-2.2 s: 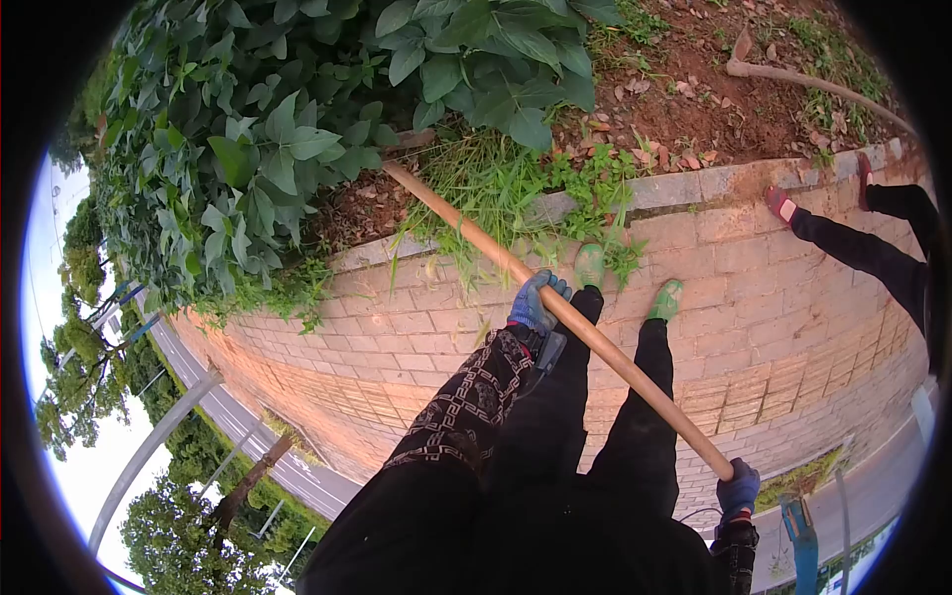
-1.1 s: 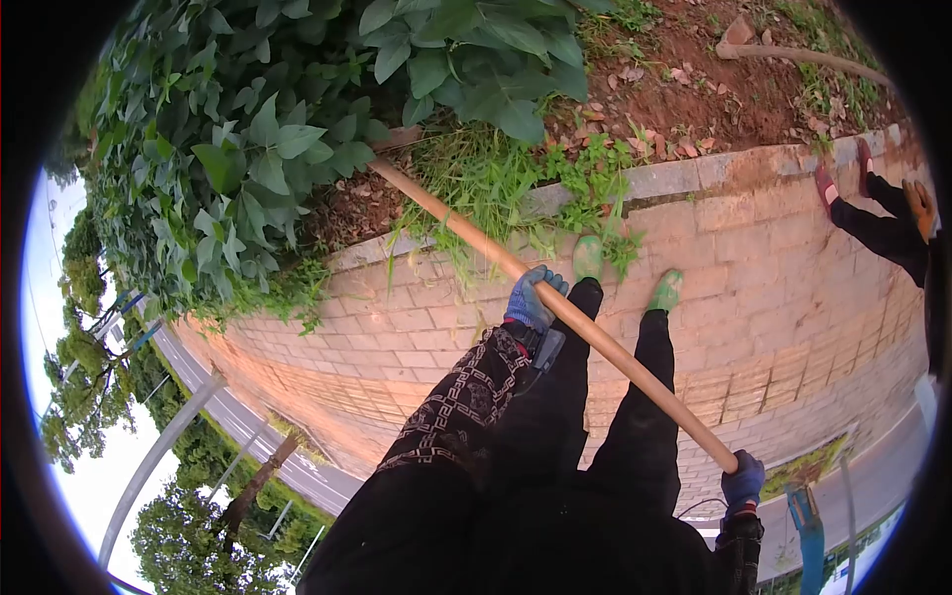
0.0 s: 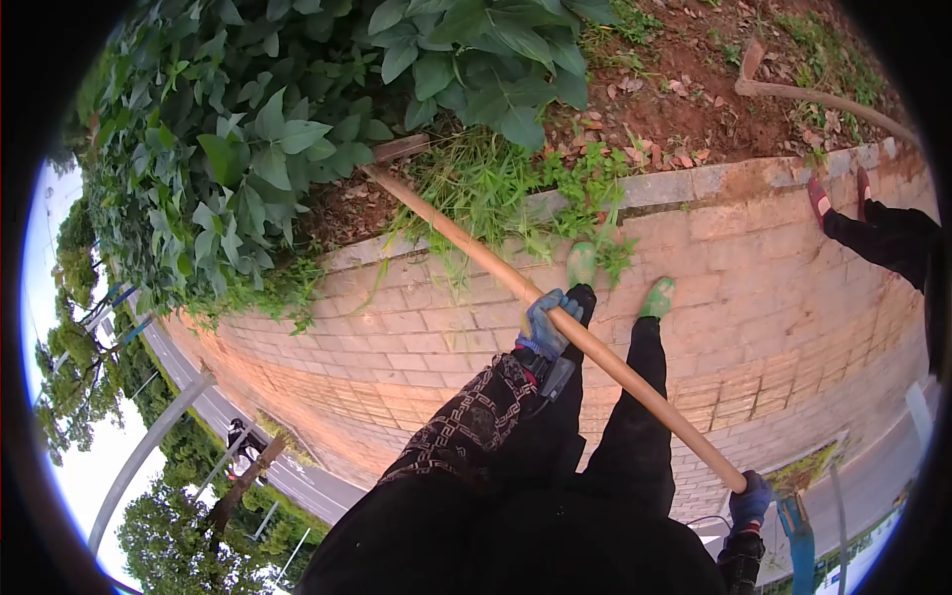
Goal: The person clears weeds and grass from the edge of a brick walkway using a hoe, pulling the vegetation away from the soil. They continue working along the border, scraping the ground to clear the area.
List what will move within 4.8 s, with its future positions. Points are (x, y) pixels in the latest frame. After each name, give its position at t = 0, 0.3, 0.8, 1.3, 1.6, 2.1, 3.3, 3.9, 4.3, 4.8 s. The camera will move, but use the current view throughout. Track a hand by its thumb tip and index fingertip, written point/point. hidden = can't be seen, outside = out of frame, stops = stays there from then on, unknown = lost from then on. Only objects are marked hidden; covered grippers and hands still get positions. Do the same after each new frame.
hoe with light wooden handle: (556, 315) (497, 277) (548, 314) (598, 349) (612, 350) (636, 365) hidden hidden (576, 409) (571, 352)
left hand: (558, 297)/(557, 296) (456, 230)/(458, 234) (554, 297)/(553, 299) (589, 322)/(587, 319) (590, 312)/(589, 308) (582, 294)/(586, 295) unknown
right hand: (739, 485)/(741, 484) (688, 423)/(691, 419) (729, 481)/(733, 477) (761, 499)/(763, 494) (766, 503)/(770, 494) (787, 517)/(795, 495) outside/(806, 591) outside unknown

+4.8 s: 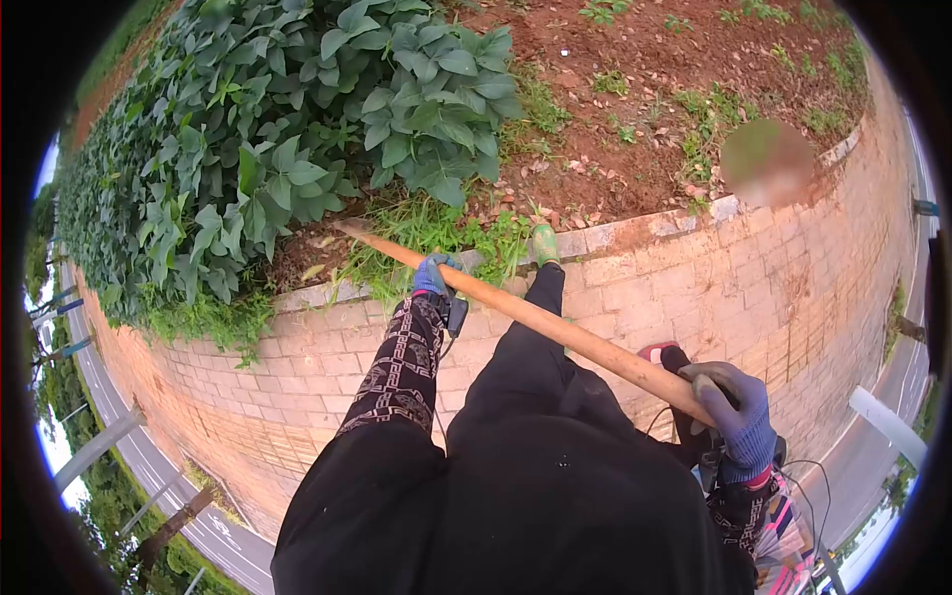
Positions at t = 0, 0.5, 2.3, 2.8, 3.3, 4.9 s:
hoe with light wooden handle: (464, 283) (484, 251) (568, 224) (465, 200) (573, 232) (480, 220)
clump of green grass and weeds: (409, 238) (399, 237) (409, 232) (387, 229) (384, 220) (384, 216)
left hand: (440, 253)/(442, 260) (471, 242)/(475, 244) (574, 204)/(578, 206) (431, 188)/(436, 191) (585, 210)/(590, 211) (452, 202)/(457, 205)
right hand: (707, 383)/(696, 373) (713, 339)/(714, 326) (814, 265)/(813, 257) (691, 233)/(695, 225) (810, 284)/(814, 277) (710, 251)/(712, 244)

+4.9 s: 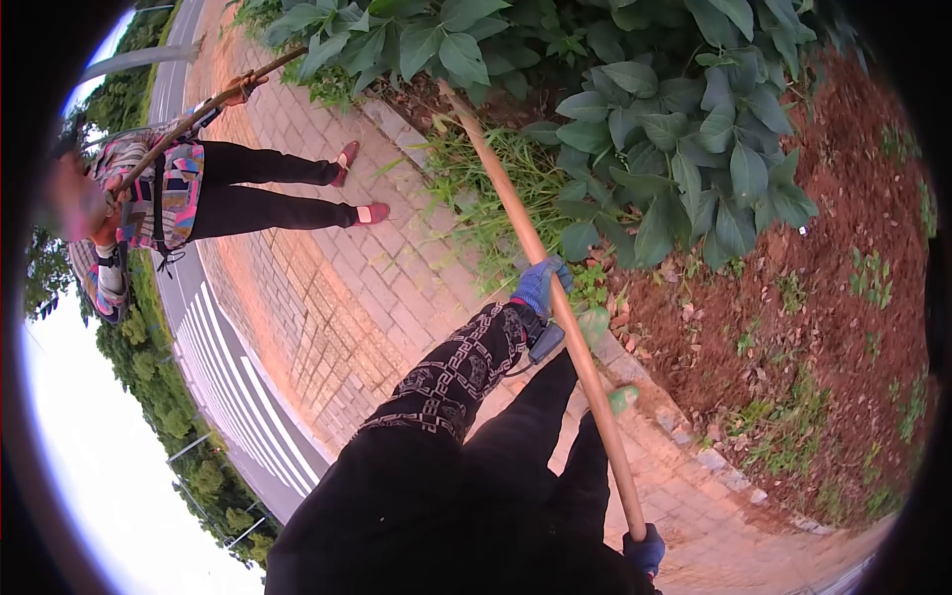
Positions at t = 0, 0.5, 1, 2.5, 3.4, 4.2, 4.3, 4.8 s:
hoe with light wooden handle: (561, 305) (576, 321) (590, 336) (512, 260) (507, 284) (567, 356) (542, 333) (595, 409)
clump of green grass and weeds: (494, 190) (494, 199) (494, 208) (511, 200) (511, 200) (508, 238) (511, 232) (521, 279)

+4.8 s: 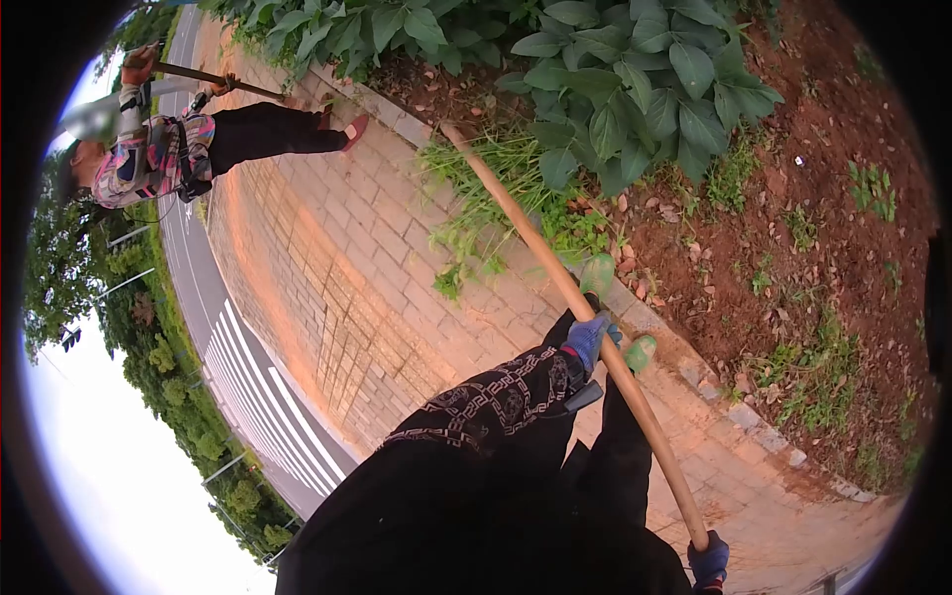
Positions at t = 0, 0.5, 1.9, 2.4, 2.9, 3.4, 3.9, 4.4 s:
hoe with light wooden handle: (598, 333) (643, 393) (590, 313) (497, 222) (606, 326) (482, 183) (604, 307) (516, 190)
clump of green grass and weeds: (497, 193) (539, 256) (517, 204) (522, 182) (516, 198) (518, 183) (514, 199) (543, 193)
left hand: (605, 312)/(605, 316) (666, 397)/(667, 398) (594, 287)/(595, 291) (489, 186)/(489, 190) (621, 310)/(623, 314) (470, 144)/(472, 150) (621, 295)/(621, 300) (505, 154)/(507, 159)
right hand: (693, 543)/(700, 541) (728, 590)/(738, 583) (699, 553)/(704, 551) (660, 468)/(668, 464) (740, 573)/(750, 567) (635, 419)/(649, 411) (688, 561)/(698, 554) (648, 415)/(661, 406)

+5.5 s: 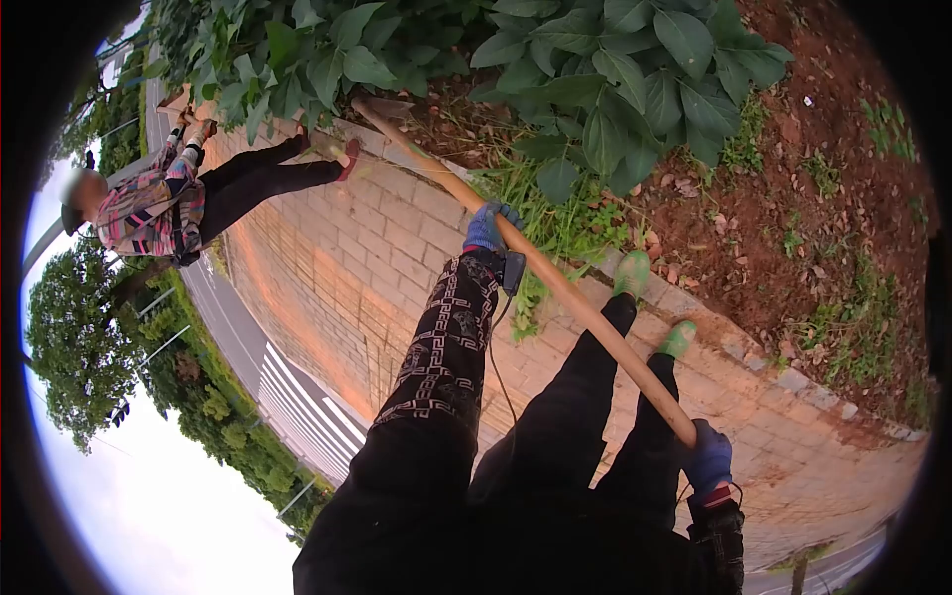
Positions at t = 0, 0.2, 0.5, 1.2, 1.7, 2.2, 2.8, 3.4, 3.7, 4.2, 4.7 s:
hoe with light wooden handle: (521, 245) (601, 305) (628, 323) (626, 339) (581, 289) (629, 345) (682, 423) (684, 408) (661, 391) (702, 430) (710, 432)
clump of green grass and weeds: (547, 216) (528, 227) (532, 222) (536, 227) (542, 214) (542, 214) (637, 358) (645, 349) (644, 314) (676, 369) (675, 367)
left hand: (504, 204)/(506, 210) (605, 283)/(607, 287) (640, 312)/(641, 314) (642, 334)/(643, 335) (571, 252)/(572, 253) (623, 310)/(623, 310) (700, 426)/(697, 424) (693, 394)/(690, 389) (656, 351)/(653, 346) (707, 393)/(704, 397) (729, 434)/(728, 428)
right hand: (686, 443)/(698, 433) (739, 506)/(745, 502) (761, 526)/(765, 522) (736, 550)/(741, 547) (716, 467)/(720, 463) (719, 509)/(724, 506) (735, 572)/(739, 569) (741, 551)/(744, 550) (715, 522)/(720, 520) (723, 558)/(727, 557) (733, 584)/(736, 584)

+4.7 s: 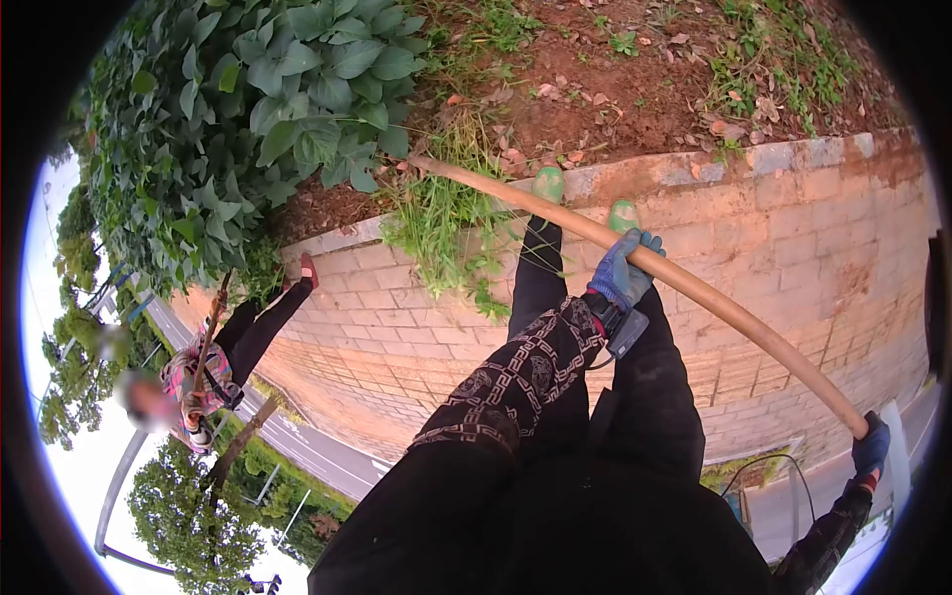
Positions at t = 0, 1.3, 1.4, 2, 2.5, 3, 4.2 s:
hoe with light wooden handle: (637, 254) (587, 241) (550, 239) (479, 236) (638, 234) (445, 254) (430, 243)
clump of green grass and weeds: (449, 216) (418, 191) (419, 191) (452, 180) (439, 199) (443, 179) (443, 179)
left hand: (634, 233)/(638, 230) (581, 216)/(585, 216) (534, 215)/(537, 214) (444, 204)/(452, 209) (630, 209)/(633, 208) (420, 228)/(428, 234) (401, 220)/(409, 226)
right hand: (860, 429)/(862, 427) (870, 434)/(872, 429) (842, 403)/(844, 398) (773, 364)/(776, 351) (920, 407)/(921, 398) (746, 345)/(749, 336) (736, 324)/(737, 309)

